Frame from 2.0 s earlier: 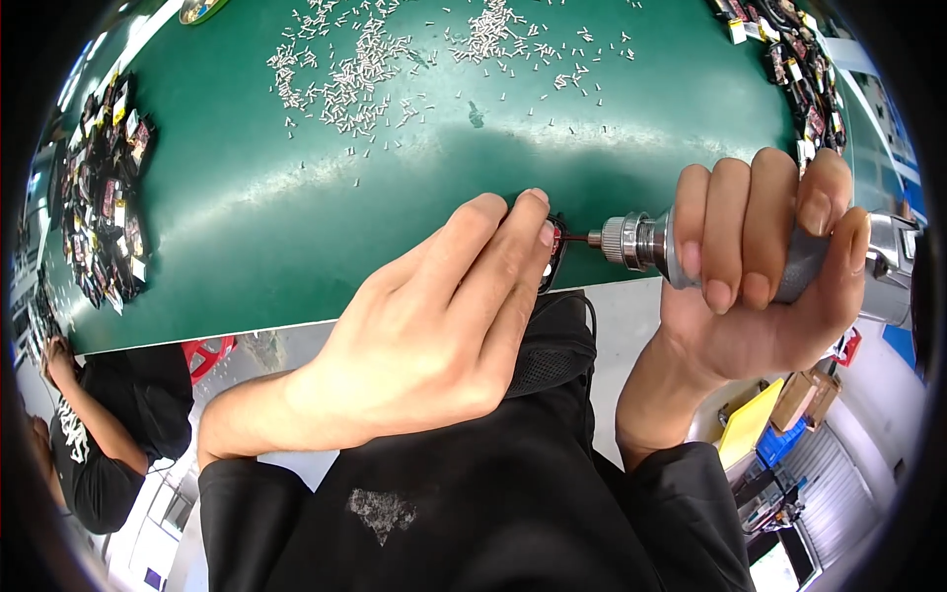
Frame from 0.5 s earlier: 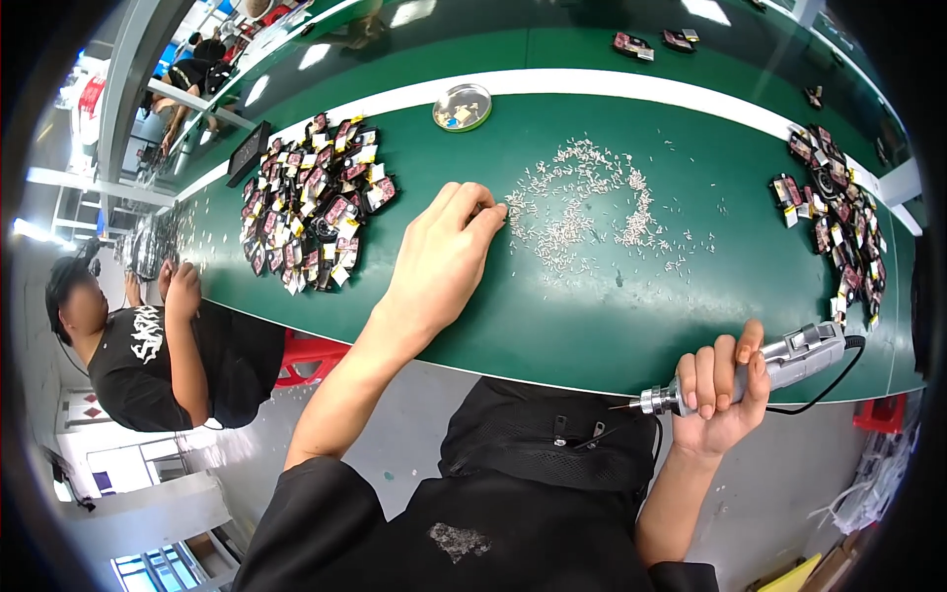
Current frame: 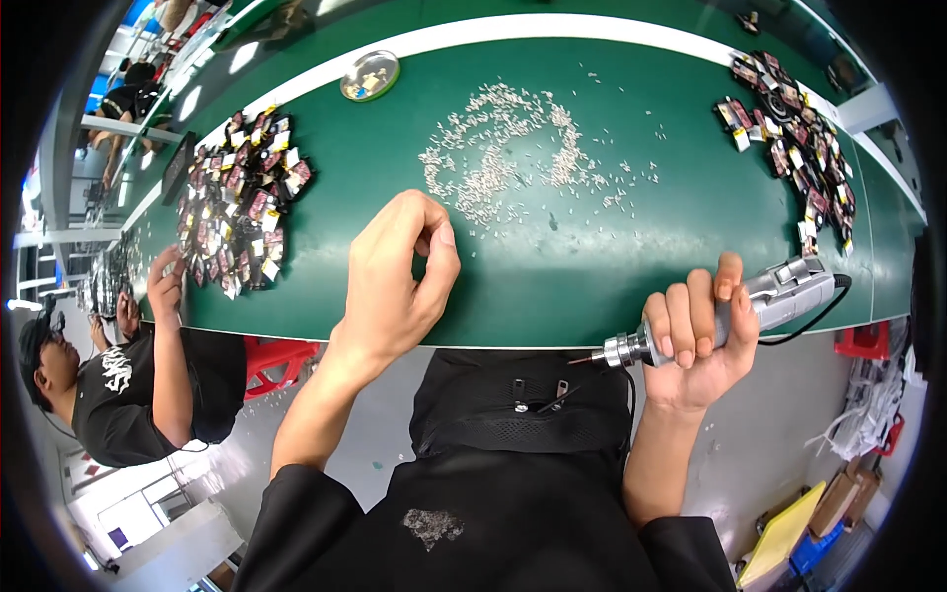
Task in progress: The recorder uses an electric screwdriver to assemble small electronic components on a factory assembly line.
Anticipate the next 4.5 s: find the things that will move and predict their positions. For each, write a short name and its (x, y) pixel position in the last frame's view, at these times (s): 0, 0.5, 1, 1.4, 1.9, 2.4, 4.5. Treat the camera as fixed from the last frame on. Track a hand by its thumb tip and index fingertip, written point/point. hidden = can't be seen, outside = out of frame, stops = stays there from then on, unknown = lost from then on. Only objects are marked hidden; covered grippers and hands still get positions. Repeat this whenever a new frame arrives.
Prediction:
silver electric screwdriver: (725, 318) (738, 348) (736, 344) (739, 334) (748, 318) (720, 308) (760, 305)
small black and red electronic component: hidden hidden hidden hidden hidden outside (604, 318)
tiny silver screw: (481, 242) (565, 354) (569, 348) (585, 344) (589, 323) (546, 337) (615, 305)
left hand: (444, 225)/(441, 232) (554, 345)/(560, 351) (559, 338)/(563, 358) (571, 338)/(569, 348) (562, 300)/(573, 296) (455, 6)/(437, 3) (558, 343)/(594, 297)
right hand: (751, 286)/(729, 294) (835, 316)/(812, 319) (824, 313)/(799, 311) (810, 300)/(787, 299) (817, 285)/(800, 281) (721, 273)/(707, 282) (827, 278)/(781, 272)

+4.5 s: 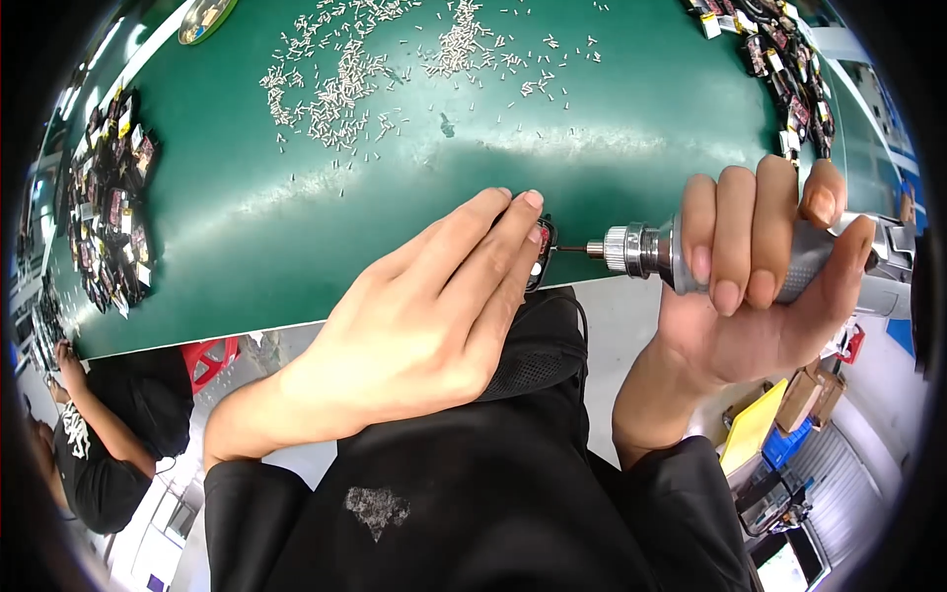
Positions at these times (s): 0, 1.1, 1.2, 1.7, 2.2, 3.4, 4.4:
silver electric screwdriver: (784, 259) (811, 304) (803, 288) (701, 227) (710, 239) (734, 301) (733, 285)
small black and red electronic component: (540, 252) (519, 260) (384, 218) hidden hidden hidden hidden
tiny silver screw: hidden hidden hidden hidden hidden (471, 317) (509, 292)
left hand: (481, 290)/(523, 227) (472, 287)/(494, 236) (359, 251)/(348, 187) (197, 140)/(185, 106) (258, 84)/(251, 75) (456, 316)/(471, 314) (481, 276)/(485, 275)
right hand: (873, 240)/(829, 223) (826, 332)/(794, 270) (847, 301)/(811, 263) (725, 192)/(692, 201) (728, 204)/(698, 213) (847, 265)/(820, 260) (832, 250)/(802, 245)

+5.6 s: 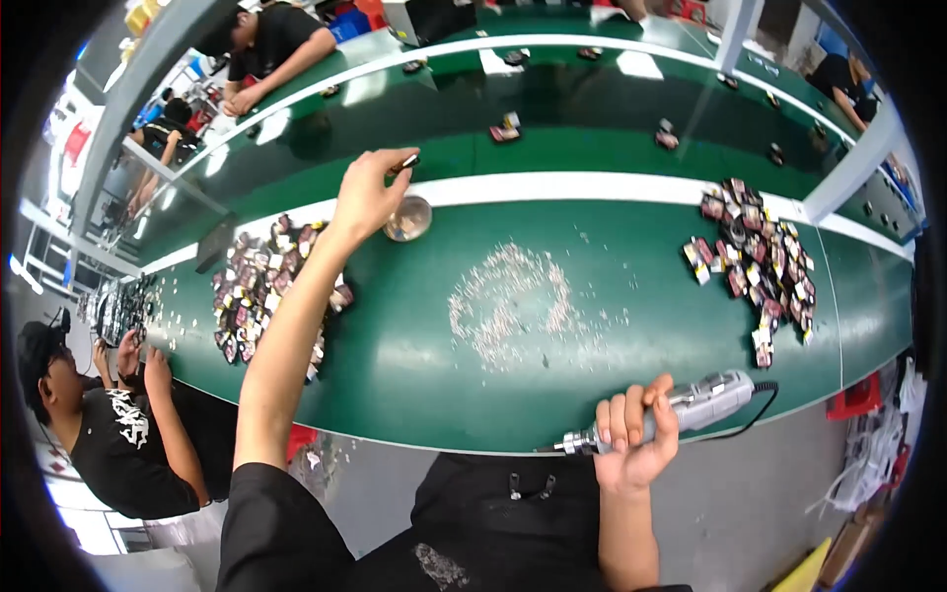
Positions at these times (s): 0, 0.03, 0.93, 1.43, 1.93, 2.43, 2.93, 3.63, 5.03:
silver electric screwdriver: (666, 416) (670, 426) (626, 463) (623, 460) (651, 453) (662, 412) (638, 402) (686, 425) (670, 423)
small black and red electronic component: (405, 161) (433, 184) (552, 412) (569, 423) (567, 429) (570, 433) (569, 426) (239, 289) hidden
tiny silver screw: (536, 450) (540, 456) hidden hidden hidden (570, 420) hidden hidden hidden
left hand: (405, 172)/(415, 151) (420, 188)/(432, 166) (531, 416)/(550, 399) (539, 441)/(561, 415) (530, 448)/(556, 417) (530, 447)/(559, 419) (535, 442)/(559, 416) (261, 296)/(253, 276) (441, 296)/(440, 293)
right hand: (666, 406)/(655, 413) (666, 404)/(655, 412) (603, 456)/(599, 455) (582, 453)/(579, 451) (653, 449)/(641, 447) (715, 381)/(676, 388) (663, 375)/(639, 389) (692, 404)/(683, 406) (679, 400)/(667, 404)

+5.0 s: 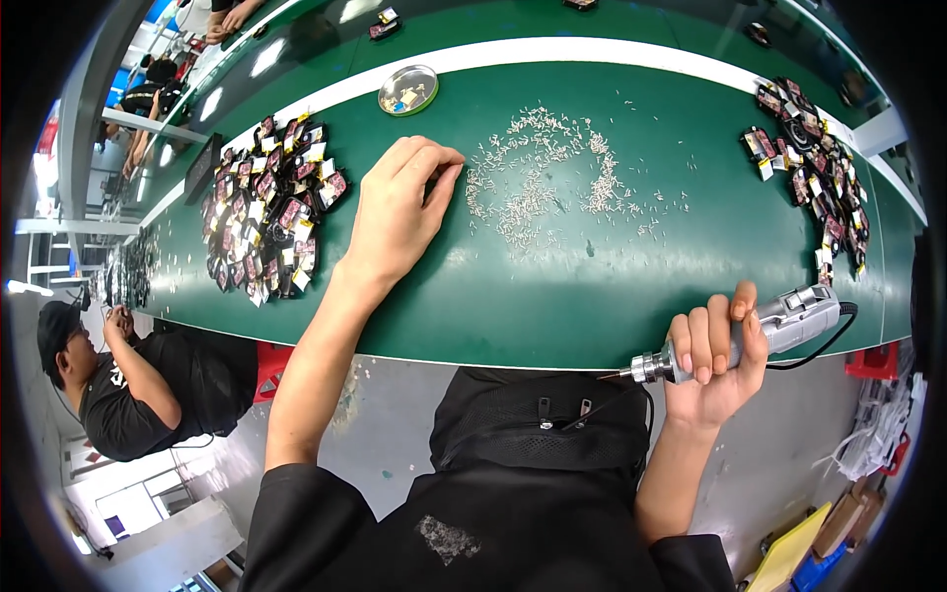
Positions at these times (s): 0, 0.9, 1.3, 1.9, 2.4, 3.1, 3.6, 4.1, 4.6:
silver electric screwdriver: (744, 339) (747, 365) (746, 374) (749, 376) (750, 347) (734, 341) (726, 356) (702, 388) (664, 391)
small black and red electronic component: (385, 25) (385, 25) (385, 25) (385, 25) (385, 25) (341, 46) (602, 323) (593, 346) (591, 336)
tiny silver screw: (466, 161) (545, 291) (589, 373) (606, 374) (596, 363) (577, 372) (571, 396) (555, 430) hidden
left hand: (454, 168)/(452, 164) (568, 345)/(572, 349) (585, 364)/(590, 377) (601, 369)/(592, 374) (341, 131)/(342, 141) (347, 58)/(344, 43) (556, 351)/(577, 332) (564, 335)/(591, 321) (552, 353)/(575, 320)
right hand: (756, 311)/(742, 313) (818, 332)/(801, 330) (824, 344)/(806, 342) (816, 352)/(797, 346) (772, 311)/(756, 314) (737, 316)/(724, 323) (732, 333)/(720, 335) (698, 374)/(686, 374) (610, 383)/(610, 370)

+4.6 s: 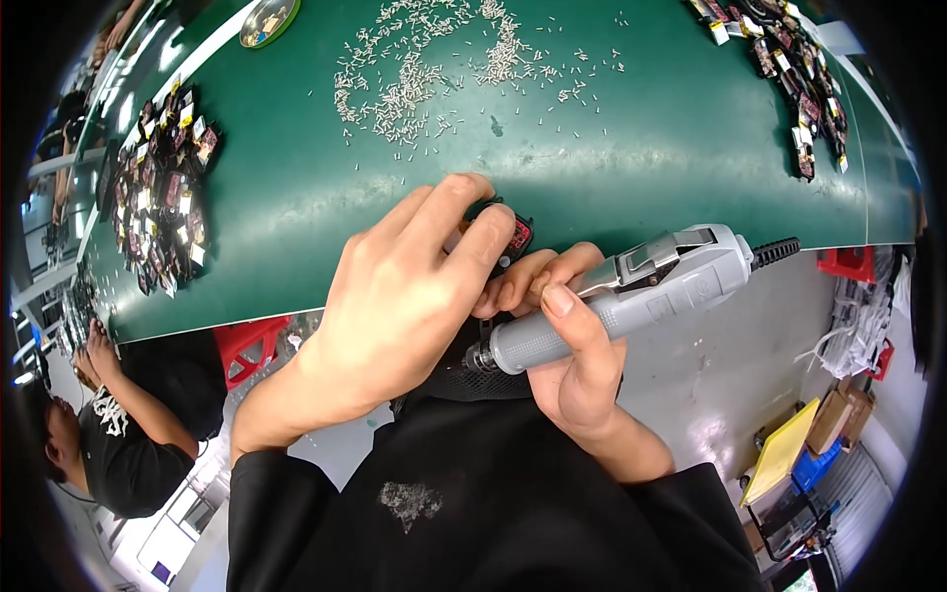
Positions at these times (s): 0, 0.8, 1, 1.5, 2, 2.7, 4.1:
silver electric screwdriver: (629, 299) (632, 310) (632, 306) (763, 312) (723, 213) (739, 181) (716, 217)
small black and red electronic component: (509, 237) (541, 234) (542, 230) (539, 245) (541, 247) (538, 244) hidden
tiny silver screw: hidden hidden hidden (557, 323) (545, 233) hidden hidden
left hand: (475, 267)/(492, 220) (497, 259)/(522, 215) (504, 258)/(507, 218) (483, 272)/(521, 224) (495, 282)/(525, 230) (498, 279)/(529, 230) (309, 108)/(308, 95)
right hand: (553, 297)/(551, 279) (562, 307)/(560, 293) (566, 304)/(562, 286) (827, 297)/(787, 291) (838, 171)/(763, 166) (748, 152)/(695, 181) (740, 187)/(710, 197)

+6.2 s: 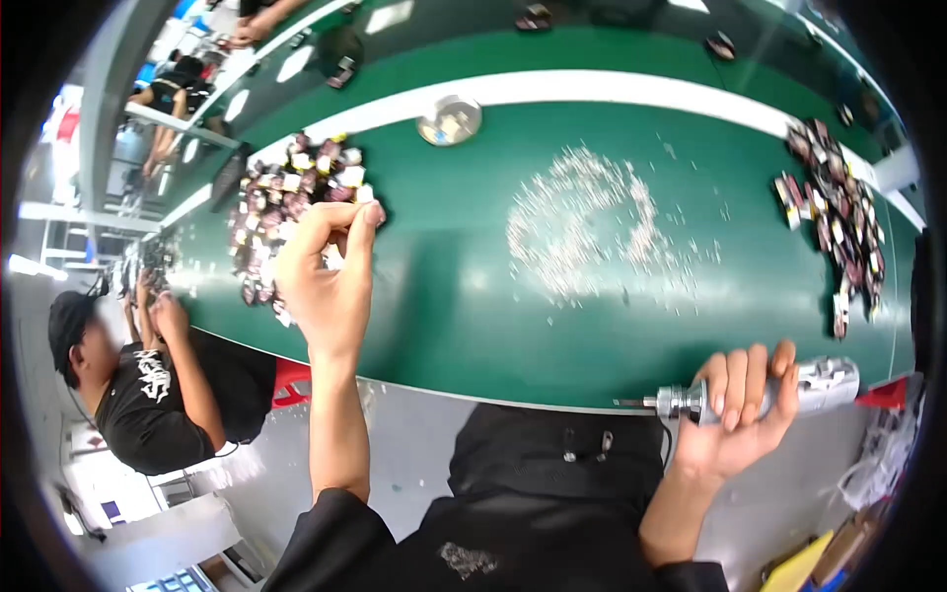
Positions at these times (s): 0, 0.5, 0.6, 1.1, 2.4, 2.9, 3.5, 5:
silver electric screwdriver: (762, 392) (741, 381) (743, 382) (743, 389) (715, 429) (781, 421) (768, 375) (759, 387)
small black and red electronic component: (342, 71) (339, 72) (342, 74) (441, 93) (672, 382) (665, 383) (655, 382) hidden
tiny silver screw: (617, 401) (590, 402) (591, 407) (602, 415) hidden (658, 415) (660, 374) hidden
left hand: (374, 202)/(373, 208) (353, 79)/(328, 86) (349, 79)/(326, 82) (437, 115)/(453, 81) (618, 395)/(645, 367) (605, 400)/(642, 366) (610, 398)/(643, 368) (498, 282)/(505, 267)
right hand: (805, 366)/(789, 371) (748, 355)/(735, 365) (749, 355)/(735, 365) (754, 366)/(739, 372) (669, 415)/(664, 415) (833, 411)/(801, 404) (823, 349)/(784, 365) (778, 369)/(760, 376)

